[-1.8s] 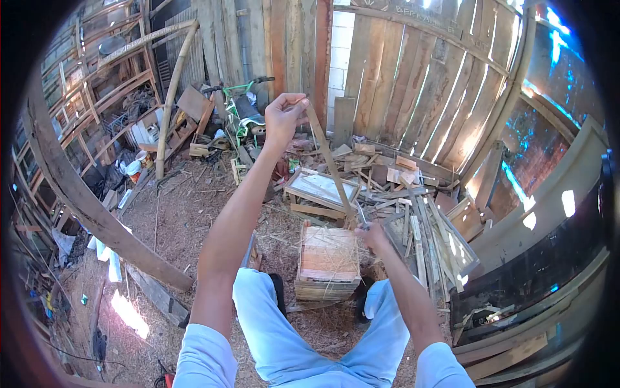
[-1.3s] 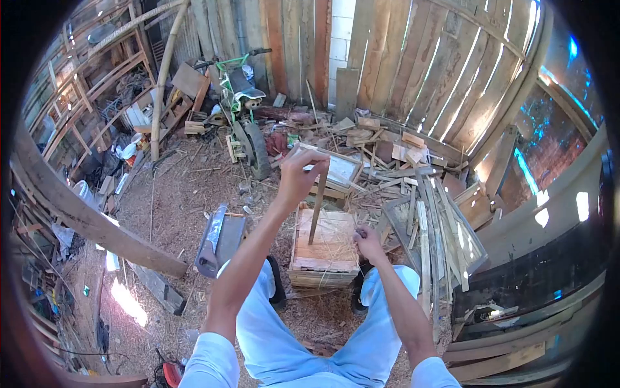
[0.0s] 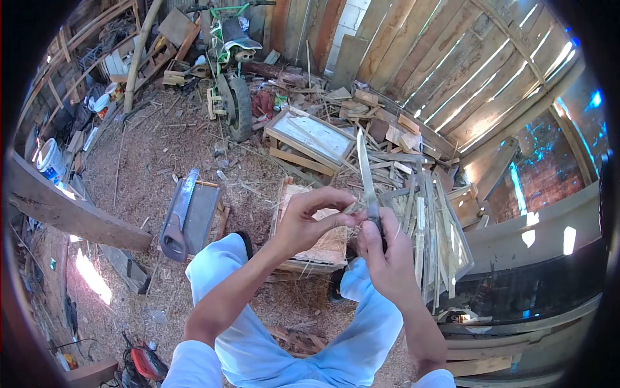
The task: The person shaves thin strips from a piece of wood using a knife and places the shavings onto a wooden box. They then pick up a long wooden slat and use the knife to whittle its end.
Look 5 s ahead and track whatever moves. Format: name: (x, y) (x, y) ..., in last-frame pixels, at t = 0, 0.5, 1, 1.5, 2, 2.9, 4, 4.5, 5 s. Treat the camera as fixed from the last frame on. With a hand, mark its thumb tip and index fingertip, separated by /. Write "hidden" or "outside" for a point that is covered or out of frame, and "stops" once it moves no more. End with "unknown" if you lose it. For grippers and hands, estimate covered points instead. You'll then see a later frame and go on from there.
knife with dark handle: (370, 194) (378, 193) (368, 199) (375, 200) (358, 212) (350, 225) (354, 228) stops
long flat wooden slat: (349, 211) (351, 205) (347, 214) (346, 213) (348, 222) (345, 230) stops
left hand: (353, 222)/(353, 198) (351, 209)/(357, 194) (347, 224)/(355, 201) (341, 214)/(351, 206) (355, 225)/(367, 203) (358, 243)/(371, 217) (360, 245)/(371, 217) stops
right hand: (368, 222)/(359, 216) (380, 218)/(376, 208) (374, 227)/(367, 228) (378, 227)/(376, 221) (365, 237)/(366, 229) (361, 253)/(361, 248) (365, 256)/(364, 251) stops

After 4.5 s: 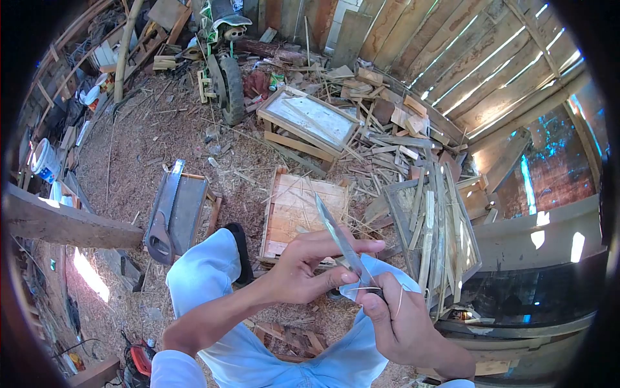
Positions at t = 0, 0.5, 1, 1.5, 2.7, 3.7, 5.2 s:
knife with dark handle: (353, 257) (354, 258) (352, 255) (375, 262) (378, 243) (352, 219) (319, 216)
long flat wooden slat: (342, 262) (343, 262) (328, 246) hidden (340, 255) (337, 225) (317, 189)
left hand: (359, 282)/(376, 240) (362, 284)/(377, 238) (281, 222)/(300, 162) (465, 210)/(469, 123) (567, 193)/(566, 105) unknown
right hand: (364, 298)/(364, 282) (362, 297)/(367, 279) (363, 293)/(371, 279) (371, 275)/(385, 276) (382, 254)/(385, 244) (361, 233)/(372, 233) (327, 225)/(339, 220)

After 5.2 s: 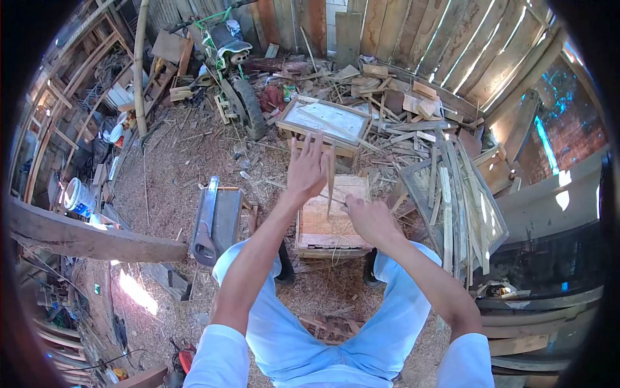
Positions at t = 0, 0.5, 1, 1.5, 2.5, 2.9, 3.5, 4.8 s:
knife with dark handle: (337, 202) (333, 209) hidden hidden (337, 186) (352, 191) (352, 195) (359, 159)
long flat wooden slat: (331, 179) (326, 173) (322, 173) (326, 172) (319, 184) (344, 200) (354, 211) (340, 165)
thin wooden strip: hidden (319, 173) (313, 168) (321, 167) (303, 162) (312, 179) (314, 161) (333, 185)
left hand: (328, 152)/(319, 132) (314, 165)/(314, 152) (328, 184)/(325, 178) (333, 181)/(331, 177) (314, 155)/(310, 149) (314, 161)/(315, 161) (312, 152)/(312, 148) (332, 194)/(332, 179)
right hand: (344, 209)/(356, 203) (343, 215)/(347, 210) (334, 218)/(337, 218) (336, 231)/(338, 226) (327, 214)/(338, 205) (343, 217)/(352, 210) (354, 204)/(360, 205) (354, 182)/(342, 171)

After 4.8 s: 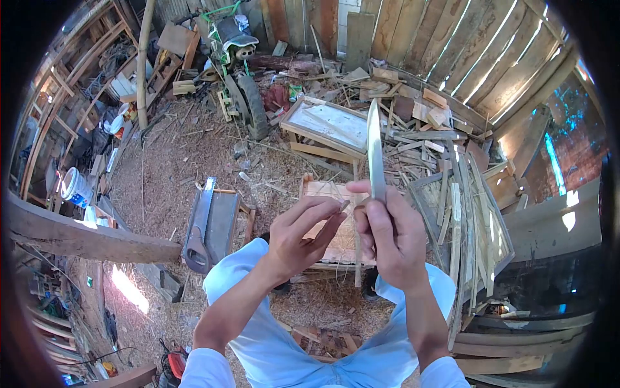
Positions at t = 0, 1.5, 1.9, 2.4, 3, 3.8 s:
knife with dark handle: (377, 179) (354, 205) (357, 206) (371, 212) (381, 211) (370, 215)
thin wooden strip: (343, 206) (345, 213) (350, 215) (361, 221) (369, 228) (362, 221)
left hand: (340, 216)/(343, 200) (340, 221)/(349, 201) (341, 222)/(352, 202) (348, 232)/(363, 211) (355, 240)/(375, 216) (347, 235)/(357, 219)
right hand: (370, 207)/(356, 192) (362, 231)/(354, 199) (362, 233)/(358, 204) (367, 240)/(371, 224) (380, 238)/(380, 225) (367, 239)/(365, 212)

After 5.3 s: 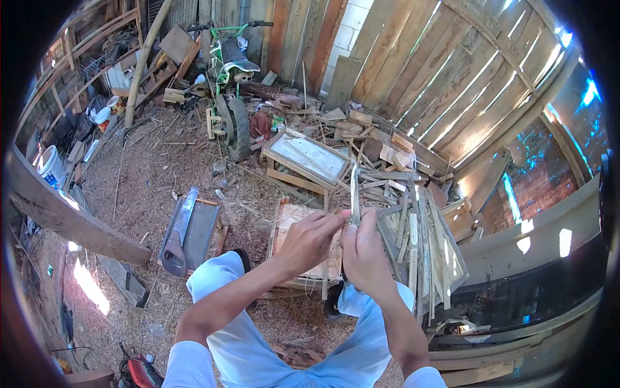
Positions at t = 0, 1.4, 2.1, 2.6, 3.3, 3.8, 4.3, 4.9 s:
knife with dark handle: (356, 206) (342, 194) (334, 197) (334, 218) (318, 230) (309, 253) (349, 214) (451, 207)
thin wooden strip: (346, 219) (335, 211) (320, 215) (329, 206) (323, 231) (314, 213) (316, 207) (393, 245)
left hand: (335, 230)/(347, 213) (330, 218)/(331, 209) (322, 212)/(320, 204) (349, 199)/(346, 190) (342, 202)/(340, 192) (319, 207)/(319, 196) (318, 201)/(317, 190) (372, 259)/(386, 246)
right hand: (351, 224)/(352, 216) (349, 223)/(358, 223) (341, 222)/(348, 223) (337, 227)/(343, 226) (323, 242)/(326, 241) (311, 263)/(316, 261) (348, 231)/(347, 230) (432, 228)/(424, 215)

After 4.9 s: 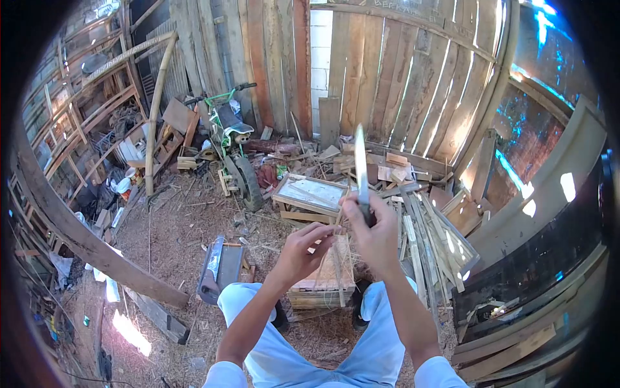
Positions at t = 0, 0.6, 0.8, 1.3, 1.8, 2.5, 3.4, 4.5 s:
knife with dark handle: (362, 184) (454, 167) (452, 172) (374, 217) (332, 217) (323, 226) stops
thin wooden strip: (338, 221) (359, 197) (346, 193) (314, 202) (314, 238) (317, 228) stops
left hand: (334, 238)/(340, 226) (288, 224)/(287, 219) (270, 210)/(270, 206) (274, 191)/(271, 182) (316, 228)/(315, 218) (317, 234)/(315, 225) stops
right hand: (349, 200)/(348, 195) (442, 163)/(437, 169) (437, 172)/(434, 178) (371, 222)/(371, 226) (336, 232)/(328, 215) (324, 241)/(322, 224) (327, 237)/(327, 220) (323, 240)/(326, 226)

